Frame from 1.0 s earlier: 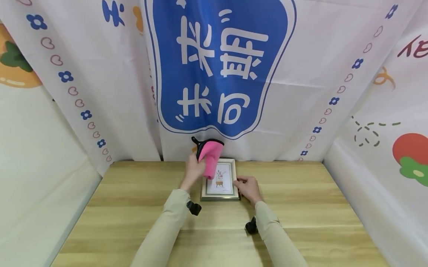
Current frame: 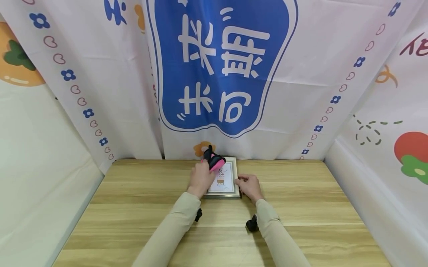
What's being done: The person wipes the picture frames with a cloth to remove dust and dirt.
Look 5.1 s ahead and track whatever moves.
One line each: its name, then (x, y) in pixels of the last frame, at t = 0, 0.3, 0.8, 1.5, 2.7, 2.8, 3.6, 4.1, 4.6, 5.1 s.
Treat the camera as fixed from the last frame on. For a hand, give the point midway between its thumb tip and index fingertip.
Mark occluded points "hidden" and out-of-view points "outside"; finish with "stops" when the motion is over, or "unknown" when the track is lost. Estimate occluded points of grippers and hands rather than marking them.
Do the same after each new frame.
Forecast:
pink cloth with black trim: (213, 161) (216, 164) (219, 164) (231, 168) (205, 153) (204, 154) (214, 173) (220, 172) (226, 172) (228, 171)
left hand: (205, 169) (210, 173) (213, 171) (222, 171) (196, 163) (195, 164) (209, 183) (215, 182) (222, 181) (225, 181)

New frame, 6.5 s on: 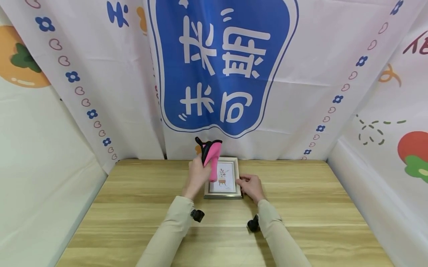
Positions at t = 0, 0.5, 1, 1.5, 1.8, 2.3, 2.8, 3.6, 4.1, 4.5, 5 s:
pink cloth with black trim: (211, 155) (199, 149) (203, 151) (212, 157) (212, 160) (216, 161) (221, 161) (233, 164) (231, 156) (214, 149) (216, 160)
left hand: (205, 161) (190, 160) (192, 160) (204, 164) (207, 166) (212, 167) (217, 167) (226, 167) (222, 159) (204, 155) (206, 167)

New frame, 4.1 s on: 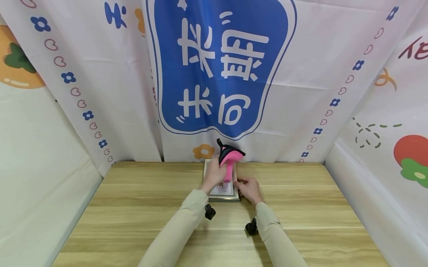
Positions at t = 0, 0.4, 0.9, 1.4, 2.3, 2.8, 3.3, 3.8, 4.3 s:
pink cloth with black trim: (229, 159) (211, 151) (214, 162) (213, 168) (221, 169) (227, 171) (233, 173) (217, 159) (203, 155)
left hand: (220, 162) (202, 157) (203, 169) (208, 176) (217, 178) (224, 178) (225, 175) (207, 168) (193, 165)

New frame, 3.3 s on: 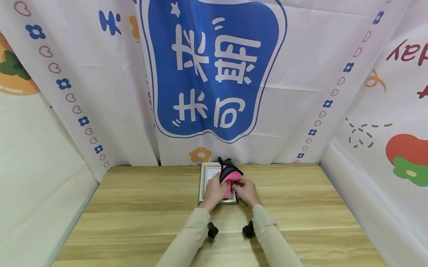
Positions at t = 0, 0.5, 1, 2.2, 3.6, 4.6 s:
pink cloth with black trim: (229, 175) (214, 161) (199, 158) (217, 177) (201, 183) (172, 228)
left hand: (222, 177) (203, 171) (189, 168) (216, 188) (194, 183) (158, 224)

